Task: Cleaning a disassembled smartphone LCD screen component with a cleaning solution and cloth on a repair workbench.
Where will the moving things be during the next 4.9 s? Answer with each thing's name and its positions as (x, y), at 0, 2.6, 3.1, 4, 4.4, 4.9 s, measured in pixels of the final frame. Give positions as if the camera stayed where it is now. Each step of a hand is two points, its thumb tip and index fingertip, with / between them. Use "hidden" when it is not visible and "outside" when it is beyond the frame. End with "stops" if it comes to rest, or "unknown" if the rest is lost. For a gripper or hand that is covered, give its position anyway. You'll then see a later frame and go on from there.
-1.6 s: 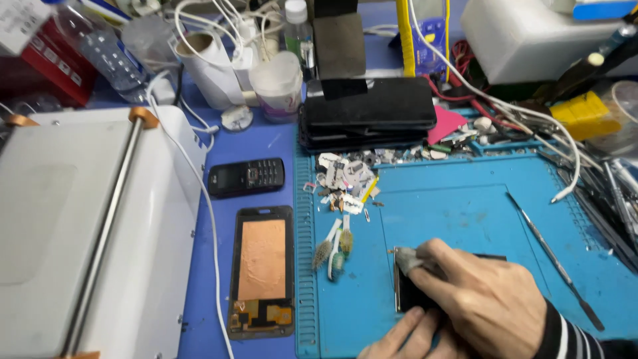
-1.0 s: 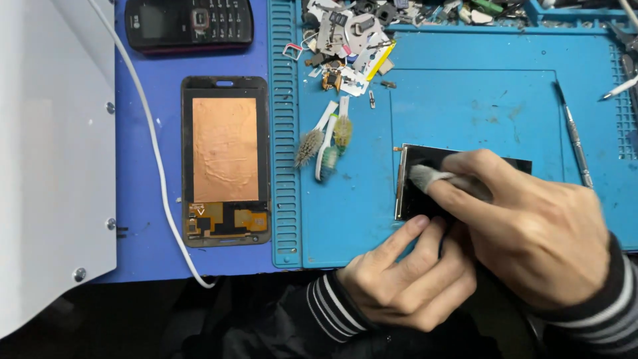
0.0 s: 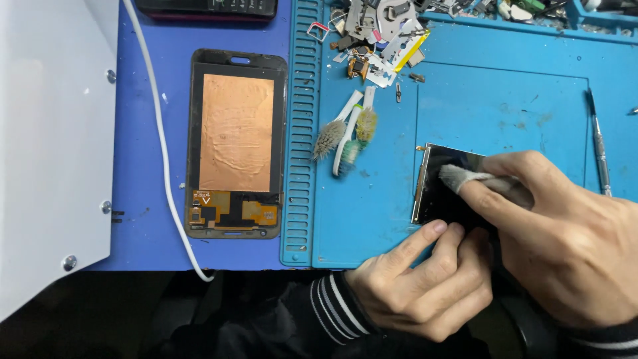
black LCD screen panel: (481, 195) (471, 199) (477, 194) (460, 198) stops
gray cleaning cloth: (475, 182) (436, 170) (452, 193) (442, 206) (442, 189) (442, 188)
left hand: (479, 256)/(483, 252) (429, 248)/(438, 232) (472, 267)/(475, 256) (460, 260)/(462, 258) (460, 262)/(461, 257) (460, 263)/(457, 261)
right hand: (507, 210)/(467, 180) (460, 201)/(435, 168) (472, 202)/(445, 187) (470, 242)/(425, 212) (466, 219)/(427, 193) (459, 209)/(417, 182)

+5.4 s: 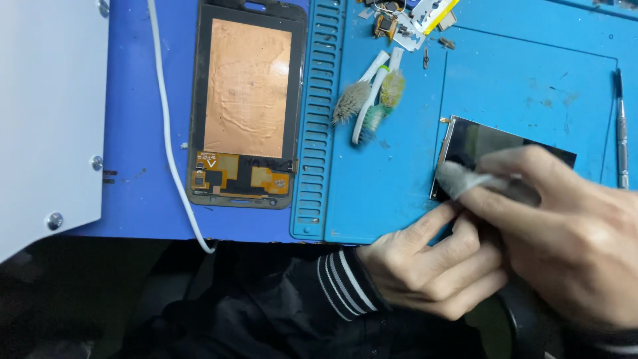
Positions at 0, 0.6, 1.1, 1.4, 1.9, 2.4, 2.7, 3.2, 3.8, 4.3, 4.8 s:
black LCD screen panel: (501, 175) (502, 173) (505, 173) (505, 172) (510, 173) (534, 162) (514, 192) (543, 187) (558, 188) (551, 171) (532, 178)
gray cleaning cloth: (477, 183) (472, 165) (471, 181) (470, 185) (474, 178) (487, 117) (462, 144) (463, 170) (472, 169) (494, 127) (491, 143)
left hand: (499, 250)/(497, 246) (497, 246)/(500, 239) (500, 250)/(502, 242) (499, 246)/(506, 239) (502, 248)/(506, 241) (521, 246)/(521, 237) (479, 225)/(507, 223) (508, 252)/(516, 244) (529, 248)/(544, 256) (536, 255)/(537, 240) (520, 253)/(521, 247)
right hand: (505, 208)/(454, 182) (495, 179)/(443, 152) (515, 216)/(461, 181) (507, 209)/(453, 183) (501, 203)/(453, 176) (506, 139)/(468, 109) (487, 172)/(453, 137) (489, 203)/(466, 176) (493, 203)/(484, 192) (520, 162)/(492, 140) (523, 158)/(489, 148)

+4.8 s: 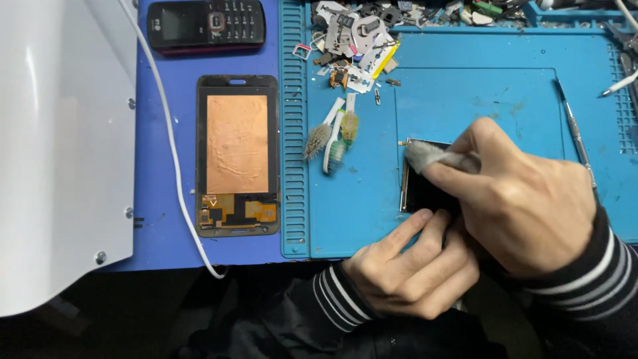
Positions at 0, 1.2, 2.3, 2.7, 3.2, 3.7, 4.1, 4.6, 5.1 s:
black LCD screen panel: (464, 183) (450, 185) (445, 185) stops
gray cleaning cloth: (437, 160) (472, 186) (461, 176) (472, 191) (469, 185) (465, 180) (471, 182) stops
left hand: (464, 246)/(466, 241) (451, 239)/(454, 233) stops
right hand: (464, 169)/(435, 164) (506, 213)/(456, 188) (475, 194)/(444, 178) (489, 209)/(455, 194) (483, 204)/(447, 185) (481, 202)/(446, 183) (486, 200)/(450, 185) (498, 205)/(462, 190) (484, 195)/(456, 187)

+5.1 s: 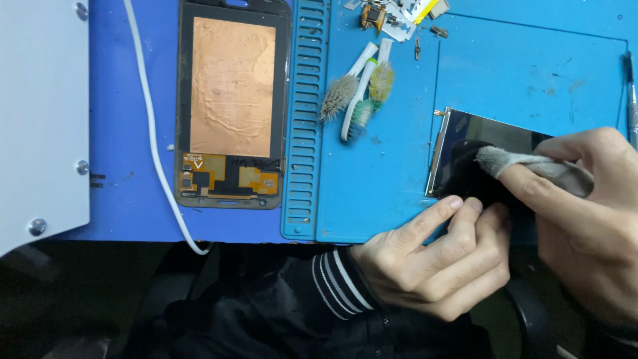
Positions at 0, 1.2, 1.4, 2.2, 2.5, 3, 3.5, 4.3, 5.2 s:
black LCD screen panel: (502, 168) (504, 167) (503, 166) (506, 167) (506, 170) (506, 169) (504, 169) (515, 167) (529, 162)
gray cleaning cloth: (528, 167) (494, 182) (492, 164) (506, 170) (495, 166) (495, 170) (493, 168) (508, 188) (572, 191)
left hand: (498, 236)/(497, 229) (498, 239)/(499, 236) (494, 242)/(493, 238) (498, 242)/(497, 238) (498, 246)/(497, 242) (497, 245)/(501, 239) (497, 246)/(496, 239) (505, 247)/(504, 250) (491, 231)/(505, 218)
right hand: (534, 183)/(504, 170) (495, 208)/(465, 186) (503, 187)/(469, 170) (510, 201)/(482, 173) (512, 193)/(472, 162) (507, 206)/(468, 165) (508, 192)/(460, 161) (525, 220)/(481, 180) (559, 220)/(552, 192)

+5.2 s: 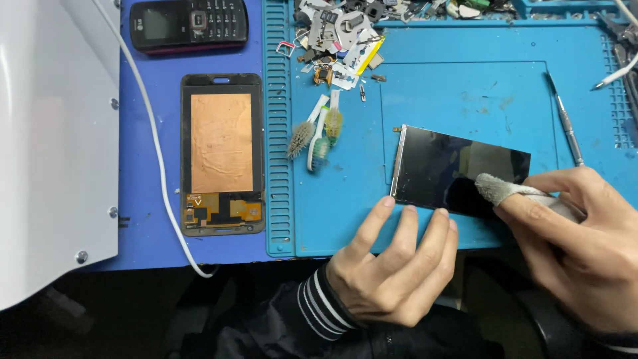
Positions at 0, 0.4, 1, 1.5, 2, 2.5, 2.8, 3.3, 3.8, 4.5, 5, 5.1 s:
black LCD screen panel: (460, 175) (471, 184) (501, 182) (502, 160) (497, 160) (510, 150) (511, 152) (454, 144) (437, 147) stops
gray cleaning cloth: (518, 195) (545, 159) (631, 149) outside (629, 153) (632, 157) (616, 158) (521, 164) (449, 160) (452, 167) (441, 165) (436, 165)
left hand: (443, 234)/(451, 222) (424, 232)/(432, 241) (471, 217)/(510, 114) (458, 162)/(574, 96) (436, 191)/(516, 113) (436, 172)/(541, 67) (458, 221)/(524, 128) (418, 196)/(444, 169) (407, 201)/(412, 176) (406, 201)/(414, 181) (408, 200)/(414, 180) (412, 202)/(411, 183)
right hand: (517, 222)/(500, 198) (528, 191)/(528, 156) (587, 171)/(631, 127) (594, 172)/(637, 130) (584, 176)/(624, 137) (588, 180)/(625, 144) (573, 180)/(612, 144) (531, 184)/(501, 165) (483, 179)/(445, 158) (480, 192)/(449, 176) (480, 188)/(432, 167) (459, 182)/(432, 169)

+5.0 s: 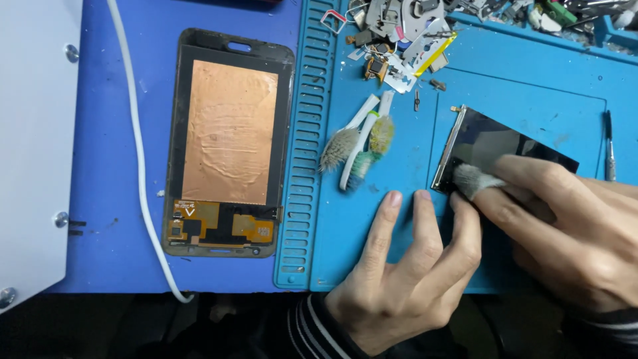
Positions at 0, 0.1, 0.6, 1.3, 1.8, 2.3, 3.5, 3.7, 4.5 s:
gray cleaning cloth: (486, 185) (480, 183) (484, 187) (481, 190) (485, 191) (481, 187) (474, 192) (480, 190) (475, 199)
left hand: (452, 227)/(463, 205) (455, 230)/(458, 207) (452, 229)/(461, 208) (451, 225)/(459, 209) (454, 228)/(456, 208) (446, 229)/(450, 212) (443, 225)/(442, 224) (444, 225)/(442, 227) (446, 225)/(448, 221)
right hand: (528, 220)/(479, 187) (504, 209)/(475, 187) (515, 224)/(478, 190) (509, 227)/(475, 199) (516, 223)/(473, 197) (516, 215)/(471, 191) (493, 225)/(461, 199) (506, 225)/(469, 198) (505, 237)/(466, 209)

